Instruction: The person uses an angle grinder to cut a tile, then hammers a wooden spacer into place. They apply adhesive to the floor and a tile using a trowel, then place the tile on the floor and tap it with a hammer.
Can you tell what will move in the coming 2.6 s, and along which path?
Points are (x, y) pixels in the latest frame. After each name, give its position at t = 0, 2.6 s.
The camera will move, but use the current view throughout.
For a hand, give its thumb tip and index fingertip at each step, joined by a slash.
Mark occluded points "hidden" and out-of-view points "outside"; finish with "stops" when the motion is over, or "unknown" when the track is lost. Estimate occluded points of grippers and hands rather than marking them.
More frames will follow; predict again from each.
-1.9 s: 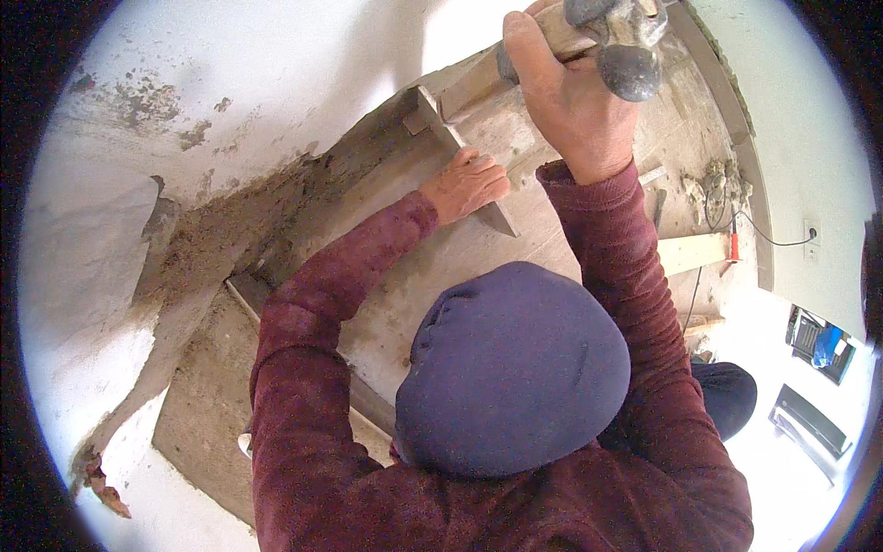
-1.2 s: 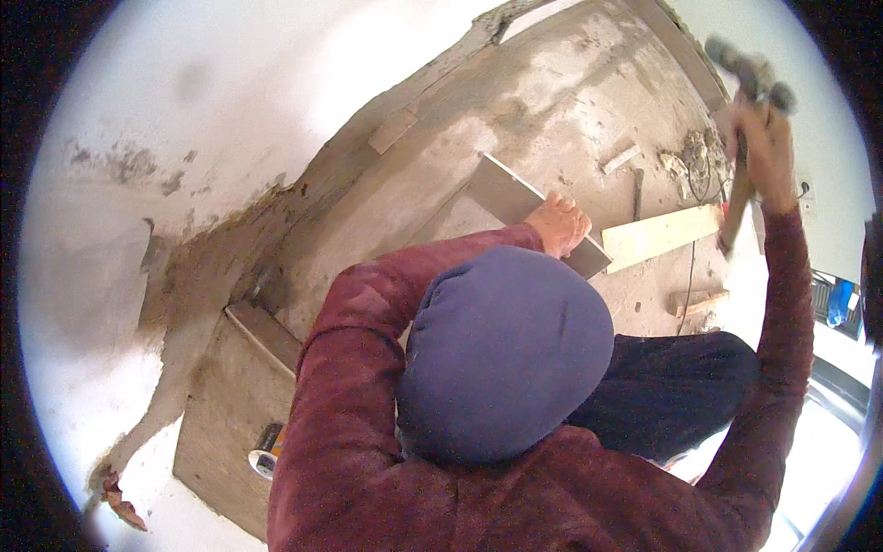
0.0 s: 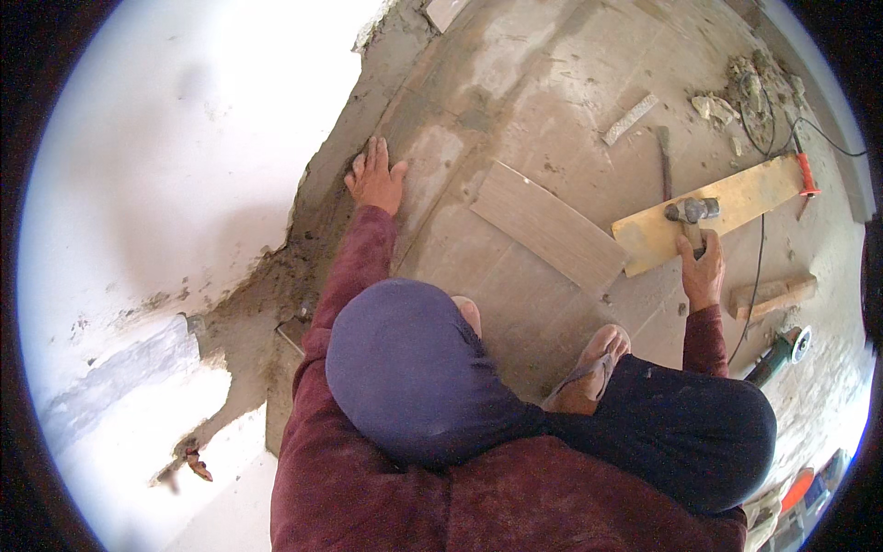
wooden-handled hammer: (694, 235) (680, 325)
right hand: (683, 239)/(698, 232) (609, 551)/outside

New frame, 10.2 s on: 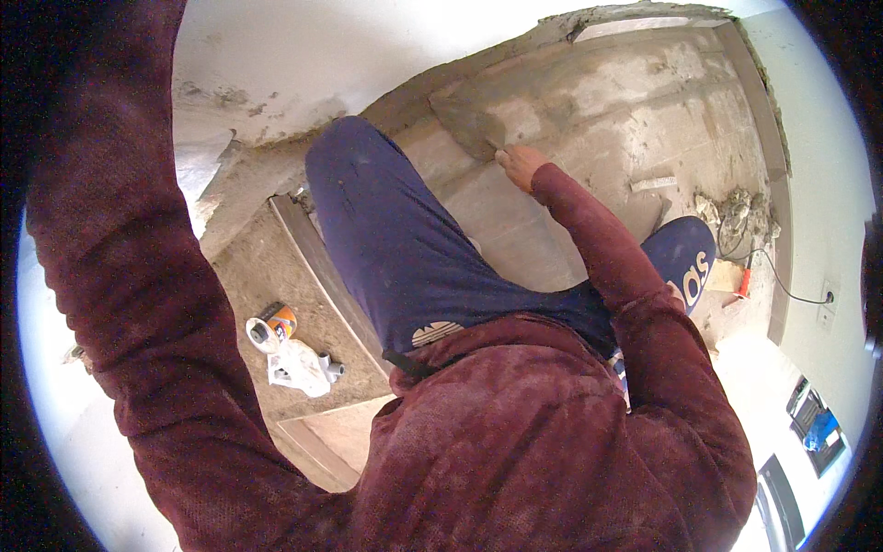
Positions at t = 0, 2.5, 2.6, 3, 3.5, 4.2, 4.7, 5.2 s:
rectangular tile with ribbed back: hidden hidden hidden hidden (592, 225) (602, 244) (737, 308) (733, 317)
pointed trowel with wooden handle: (479, 135) (488, 153) (553, 117) (505, 139) (748, 234) (712, 450) (604, 480) (608, 479)
right hand: (496, 156)/(506, 162) (504, 162)/(511, 166) (537, 141)/(543, 147) (518, 156)/(530, 176) (724, 252)/(728, 239) (675, 445)/(679, 448) (604, 464)/(605, 452) (605, 466)/(604, 465)

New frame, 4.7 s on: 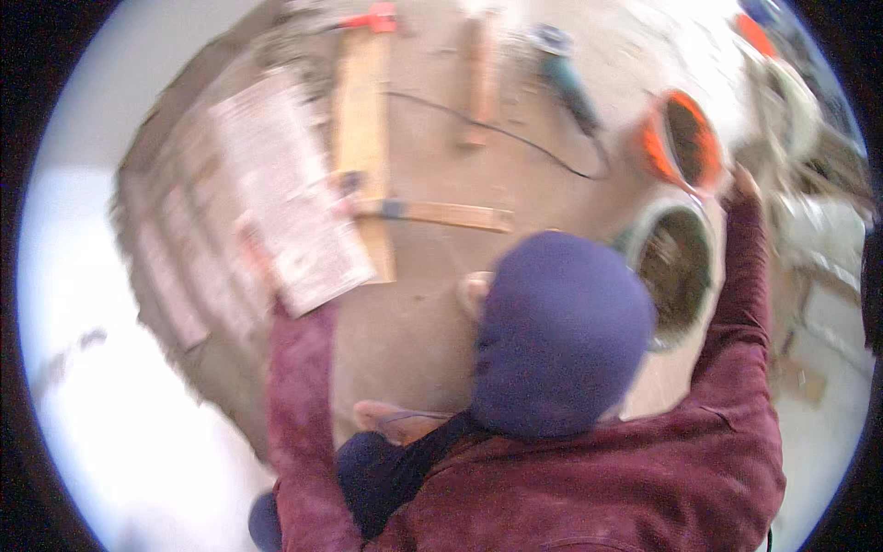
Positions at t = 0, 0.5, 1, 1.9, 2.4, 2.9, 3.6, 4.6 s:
rectangular tile with ribbed back: (292, 190) (331, 155) (292, 168) (456, 181) (287, 123) (267, 194) (230, 190) (420, 145)
pointed trowel with wooden handle: (748, 157) (745, 160) (713, 154) (525, 45) (439, 47) (437, 99) (337, 175) (733, 135)
orange mortar bucket: (680, 142) (692, 125) (672, 106) (660, 142) stops
left hand: (250, 216)/(335, 153) (284, 170)/(353, 119) (270, 189)/(326, 142) (347, 164)/(450, 173) (212, 184)/(239, 97) (206, 176)/(244, 145) (173, 183)/(203, 157) (332, 126)/(395, 83)
right hand: (727, 158)/(712, 156) (728, 165)/(727, 165) (674, 149)/(678, 152) (532, 132)/(532, 111) (445, 115)/(452, 108) (459, 177)/(459, 148) (403, 177)/(399, 152) (767, 172)/(769, 165)

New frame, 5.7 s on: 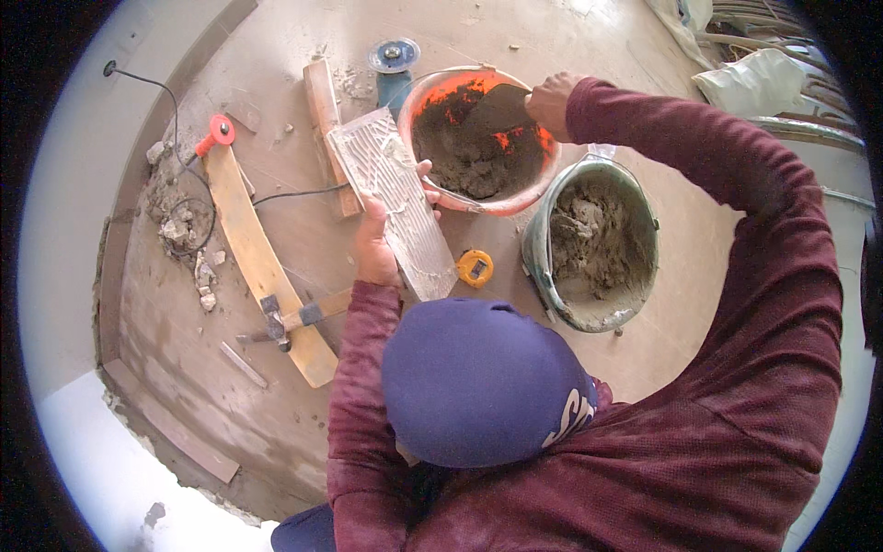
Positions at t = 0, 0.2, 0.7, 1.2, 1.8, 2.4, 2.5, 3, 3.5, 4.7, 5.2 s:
rectangular tile with ribbed back: (395, 203) (400, 203) (395, 203) (395, 202) (312, 249) (255, 394) (245, 409) (197, 420) (201, 415) (255, 443) (252, 319)
pointed trowel with wooden handle: (505, 109) (504, 119) (489, 169) (504, 168) (418, 78) (230, 276) (221, 280) (138, 349) (225, 389) (197, 226) (517, 95)
left hand: (364, 196)/(406, 162) (367, 193)/(409, 161) (365, 195)/(404, 161) (360, 194)/(402, 157) (231, 234)/(288, 179) (166, 404)/(161, 354) (162, 421)/(151, 372) (145, 456)/(127, 379) (146, 446)/(124, 392) (166, 440)/(175, 362) (168, 336)/(206, 249)
right hand: (551, 124)/(551, 117) (539, 138)/(546, 135) (533, 169)/(546, 166) (543, 180)/(557, 176) (518, 164)/(513, 123) (345, 224)/(320, 217) (339, 219)/(315, 218) (284, 261)/(233, 255) (324, 296)/(297, 300) (327, 121)/(287, 118) (576, 107)/(565, 93)

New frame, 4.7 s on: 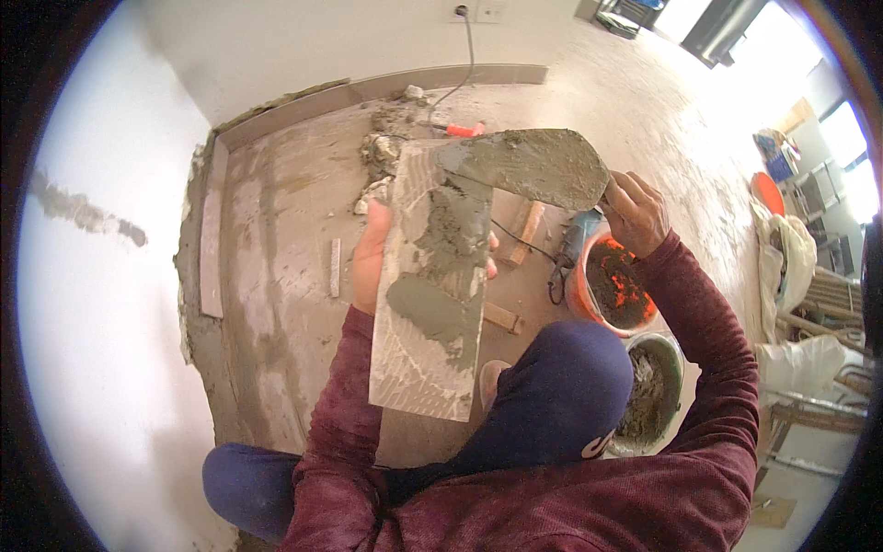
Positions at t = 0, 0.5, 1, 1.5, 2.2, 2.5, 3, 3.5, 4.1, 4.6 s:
rectangular tile with ribbed back: (433, 276) (469, 234) (564, 274) (562, 275) (545, 276) (450, 266) (412, 266) (417, 261) (418, 266) (408, 265)
pointed trowel with wooden handle: (549, 168) (665, 261) (632, 281) (633, 292) (621, 299) (626, 305) stops
clear water bottle with blue cap: hidden (682, 334) (682, 334) (682, 334) (682, 334) (682, 334) (692, 352) (688, 297) (624, 294) (614, 281)
left hand: (376, 196)/(464, 186) (427, 176)/(488, 178) (549, 217)/(583, 235) (548, 221)/(580, 238) (523, 219)/(550, 231) (441, 215)/(455, 228) (380, 230)/(398, 243) (381, 229)/(399, 239) (382, 238)/(399, 248) (373, 239)/(393, 248)
right hand: (611, 199)/(606, 182) (685, 292)/(684, 281) (642, 308)/(645, 311) (640, 306)/(653, 321) (628, 318)/(634, 317) (722, 310)/(722, 311) (669, 354)/(682, 351) (692, 323)/(687, 289) (624, 289)/(626, 283) (615, 269)/(618, 264)

